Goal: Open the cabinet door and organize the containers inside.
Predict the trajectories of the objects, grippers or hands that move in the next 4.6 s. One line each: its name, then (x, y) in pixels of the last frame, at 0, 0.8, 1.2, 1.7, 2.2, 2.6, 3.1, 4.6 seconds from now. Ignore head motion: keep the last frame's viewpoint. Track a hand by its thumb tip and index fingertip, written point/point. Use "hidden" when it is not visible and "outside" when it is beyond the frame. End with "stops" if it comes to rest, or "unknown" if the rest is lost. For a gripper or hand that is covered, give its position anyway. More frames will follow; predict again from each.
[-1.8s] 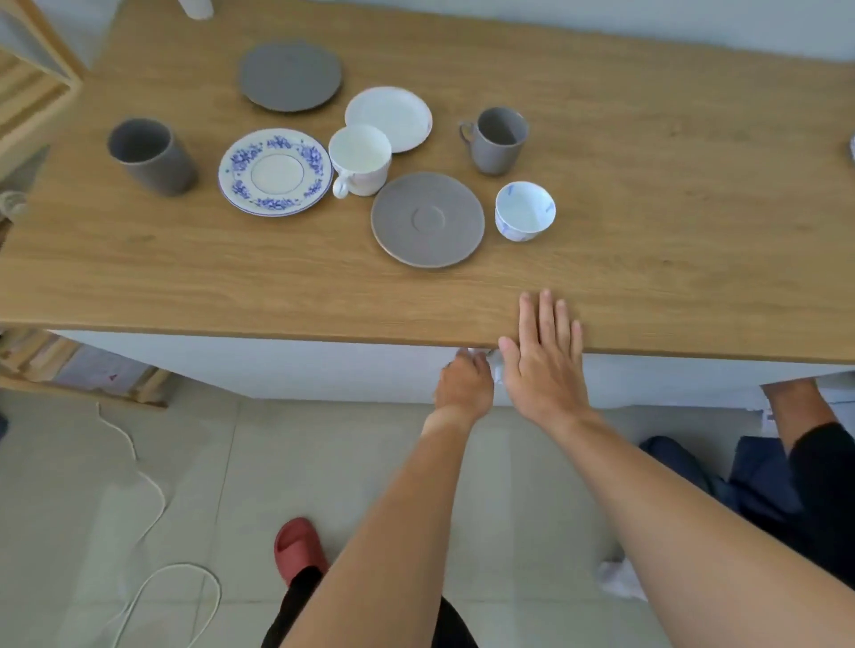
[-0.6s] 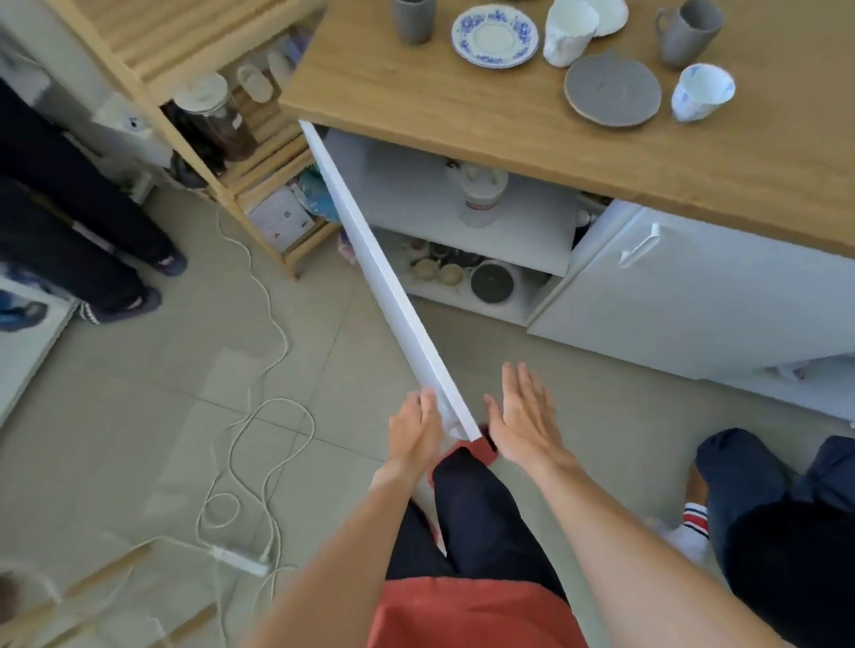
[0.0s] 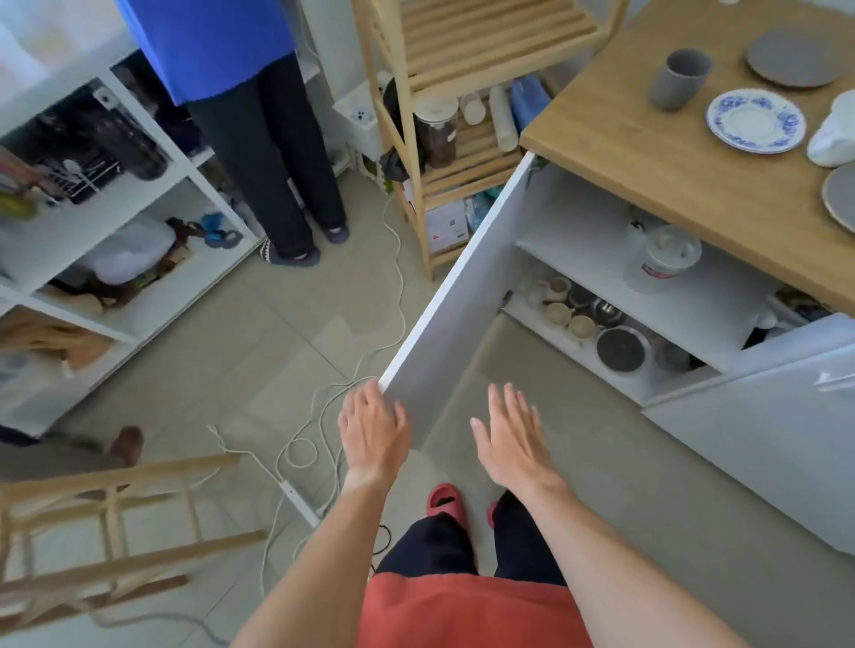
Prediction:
white cabinet door: (457, 314) (471, 194) stops
clear plastic container with white lid: (663, 258) (663, 258) (663, 258) (659, 255) (611, 238) (584, 216) (572, 203) (571, 200)
clear plastic container with white lid: hidden hidden hidden hidden hidden (669, 200) (669, 200) (676, 182)
small white teapot: (639, 224) (639, 224) (639, 224) (639, 224) (639, 224) (639, 224) (632, 234) (611, 188)
left hand: (393, 400)/(382, 397) (527, 358)/(520, 319) (618, 298)/(614, 267) (614, 282)/(609, 251) (615, 263)/(590, 225) (591, 233)/(565, 200) (584, 215)/(553, 191) (580, 214)/(549, 190)
right hand: (480, 414)/(498, 381) (590, 411)/(617, 390) (653, 315)/(683, 302) (662, 257)/(694, 253) (619, 247)/(637, 234) (651, 247)/(663, 236) (645, 234)/(664, 219) (655, 186)/(713, 190)

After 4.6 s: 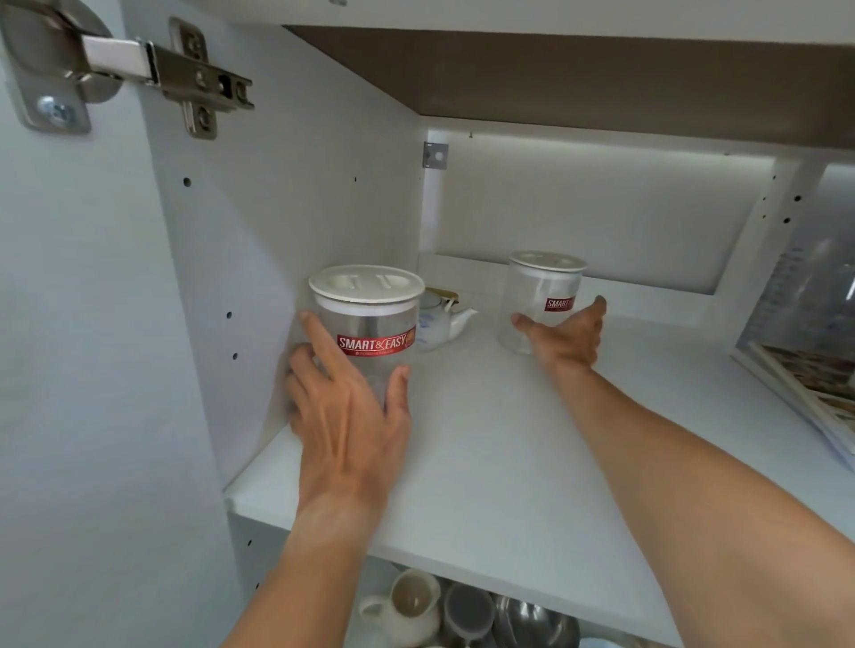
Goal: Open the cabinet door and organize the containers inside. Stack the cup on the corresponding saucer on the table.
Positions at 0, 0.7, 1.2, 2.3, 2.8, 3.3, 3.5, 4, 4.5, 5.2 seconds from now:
clear plastic container with white lid: (367, 334) (369, 341) (343, 362) (335, 361) (335, 361) (335, 361) (335, 361) hidden hidden hidden
clear plastic container with white lid: (541, 302) (511, 342) (422, 325) (396, 306) (396, 306) hidden hidden hidden hidden hidden
left hand: (402, 366)/(302, 319) (386, 376)/(300, 320) (390, 407)/(271, 352) (544, 472)/(524, 396) (582, 575)/(504, 495) unknown
right hand: (512, 315)/(595, 306) (483, 367)/(527, 347) (435, 388)/(449, 336) (594, 422)/(618, 408) outside/(751, 588) unknown

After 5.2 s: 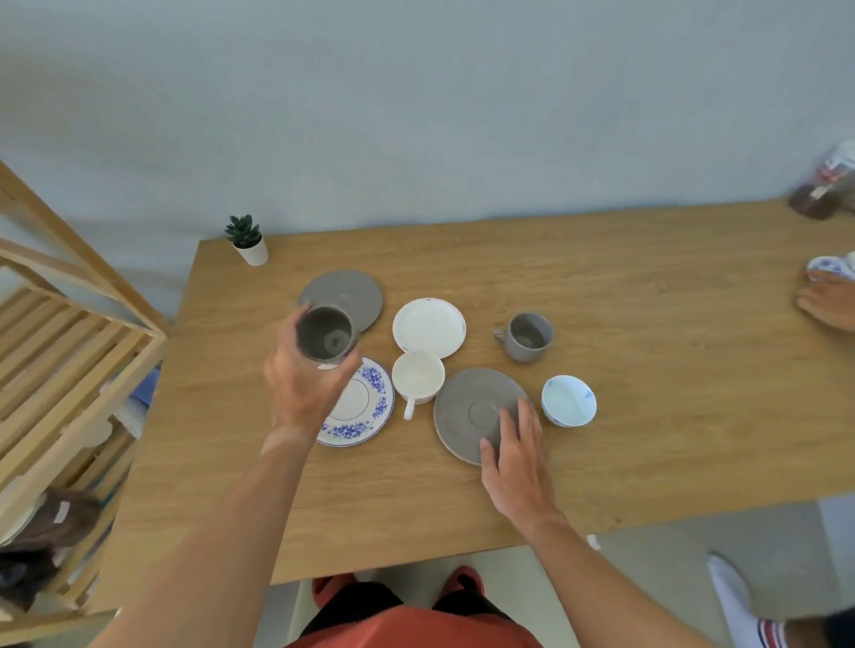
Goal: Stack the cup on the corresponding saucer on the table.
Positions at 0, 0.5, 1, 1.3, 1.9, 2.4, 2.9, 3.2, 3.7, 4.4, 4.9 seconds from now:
larger gray cup: (325, 335) (494, 372) (497, 405) (495, 407) stops
smaller gray cup: (528, 337) (528, 337) (528, 337) (528, 337) (529, 335) (508, 297) (371, 275) (345, 287) (336, 292) stops
white cup with handle: (418, 377) (418, 377) (418, 377) (418, 377) (418, 377) (418, 377) (418, 377) (418, 377) (418, 377) (418, 377) (395, 357)
left hand: (361, 344)/(307, 304) (524, 399)/(487, 341) (523, 433)/(490, 376) (523, 438)/(486, 370) (461, 342)/(432, 321) (370, 322)/(338, 300) (344, 322)/(294, 301) (338, 324)/(293, 291) (330, 327)/(287, 304) (433, 389)/(394, 342) (419, 371)/(384, 341)
right hand: (485, 439)/(501, 410) (507, 447)/(526, 415) (508, 456)/(535, 409) (518, 452)/(532, 417) (526, 343)/(545, 320) (482, 308)/(525, 272) (358, 294)/(367, 253) (336, 305)/(340, 262) (339, 315)/(341, 265) (462, 332)/(463, 302) (445, 354)/(443, 315)

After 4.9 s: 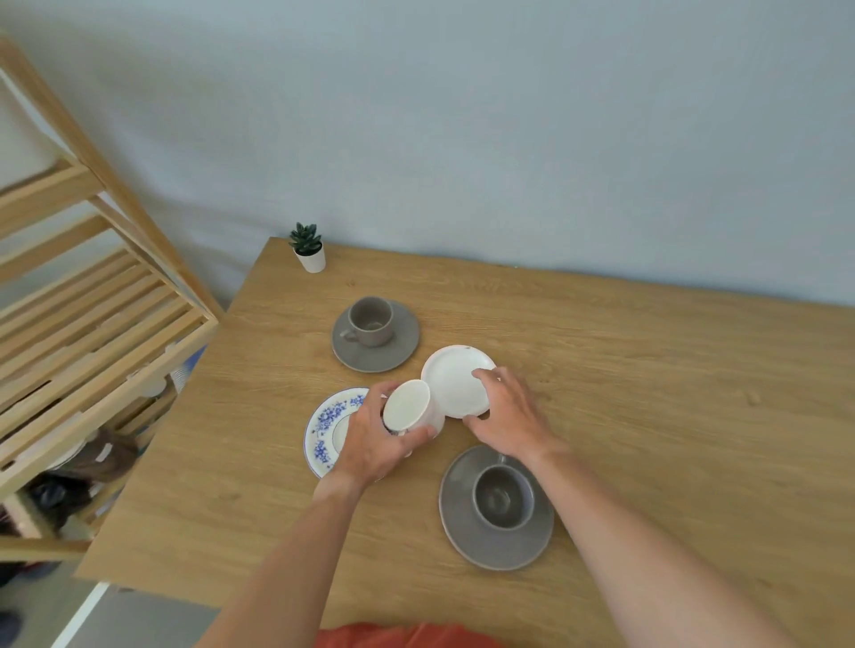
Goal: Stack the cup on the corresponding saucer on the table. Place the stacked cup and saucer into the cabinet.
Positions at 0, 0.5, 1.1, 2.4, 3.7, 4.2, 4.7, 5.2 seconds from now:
white cup with handle: (412, 409) (363, 403) (452, 366) (461, 367) stops
blue and white handleless teacup: (592, 516) (592, 516) (592, 516) (592, 516) (357, 425) (360, 422) (347, 477) outside
blue floral saucer: (337, 432) (337, 432) (337, 432) (337, 432) (337, 432) (353, 435) (343, 497) outside
left hand: (432, 432)/(405, 389) (387, 426)/(359, 384) (463, 397)/(445, 344) (573, 465)/(571, 409) (322, 412)/(326, 406) (329, 409)/(329, 407) (306, 483)/(320, 458) outside
right hand: (468, 418)/(477, 372) (442, 401)/(467, 370) (461, 399)/(483, 366) (576, 567)/(604, 493) (347, 451)/(359, 397) (349, 460)/(400, 406) (358, 520)/(368, 468) outside

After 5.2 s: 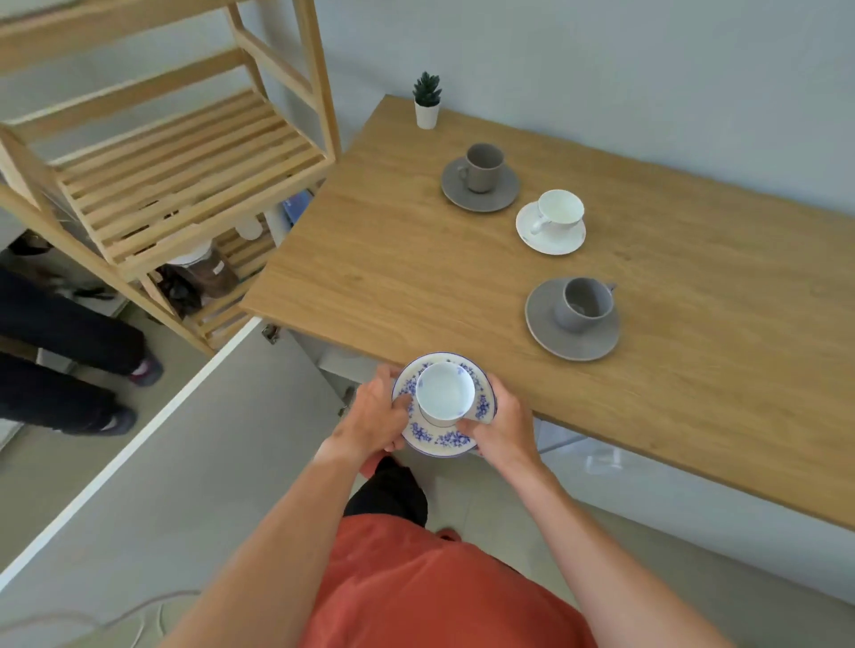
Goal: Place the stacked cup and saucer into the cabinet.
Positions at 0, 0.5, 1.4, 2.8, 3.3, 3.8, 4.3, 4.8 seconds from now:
larger gray cup: (584, 303) (584, 303) (584, 303) (584, 303) (584, 303) (584, 303) (584, 302) (555, 326)
blue and white handleless teacup: (445, 393) (414, 474) (419, 393) (431, 333) stops
blue floral saucer: (444, 406) (414, 485) (417, 400) (428, 338) stops
large gray saucer: (572, 319) (572, 319) (572, 319) (572, 319) (572, 319) (572, 319) (577, 328) (557, 349)
left hand: (404, 395)/(407, 382) (379, 473)/(379, 462) (393, 393)/(394, 383) (400, 373)/(403, 365) (388, 390)/(394, 371) (491, 325)/(497, 303) (594, 331)/(581, 281) (565, 357)/(561, 308)
right hand: (456, 428)/(465, 379) (425, 507)/(438, 454) (429, 415)/(440, 389) (432, 405)/(439, 391) (439, 421)/(443, 417) (574, 367)/(583, 360) (588, 338)/(599, 348) (582, 370)/(586, 365)

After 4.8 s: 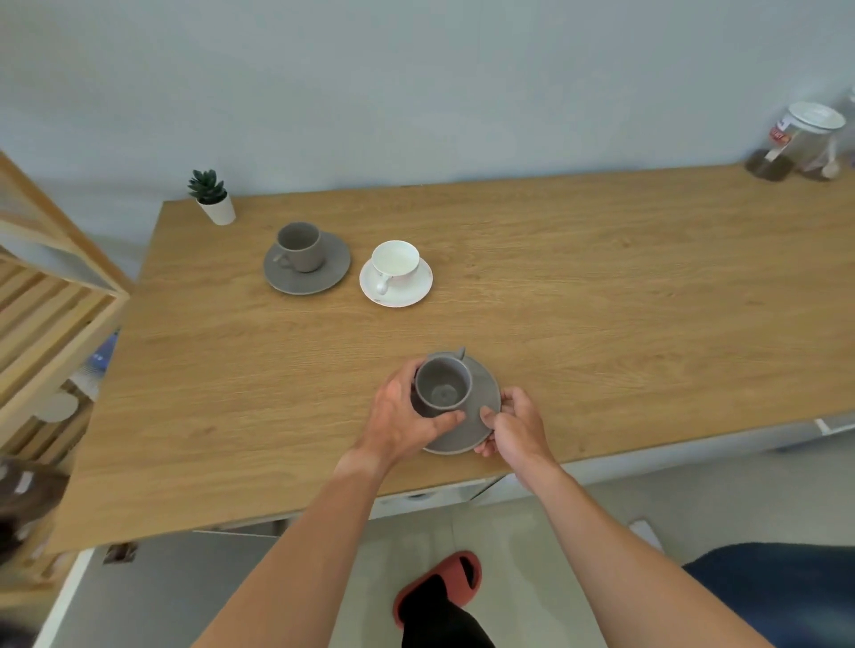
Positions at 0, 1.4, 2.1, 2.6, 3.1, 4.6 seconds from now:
larger gray cup: (442, 385) (331, 483) (319, 455) (315, 460) (282, 503) hidden
large gray saucer: (456, 402) (343, 493) (330, 465) (324, 467) (283, 511) hidden
left hand: (465, 415)/(440, 364) (346, 508)/(323, 471) (331, 481)/(315, 447) (321, 488)/(297, 451) (259, 596)/(259, 556) (377, 280)/(372, 284)
right hand: (487, 410)/(488, 404) (363, 492)/(366, 485) (349, 466)/(356, 466) (353, 470)/(367, 478) (325, 584)/(331, 547) (414, 281)/(426, 285)

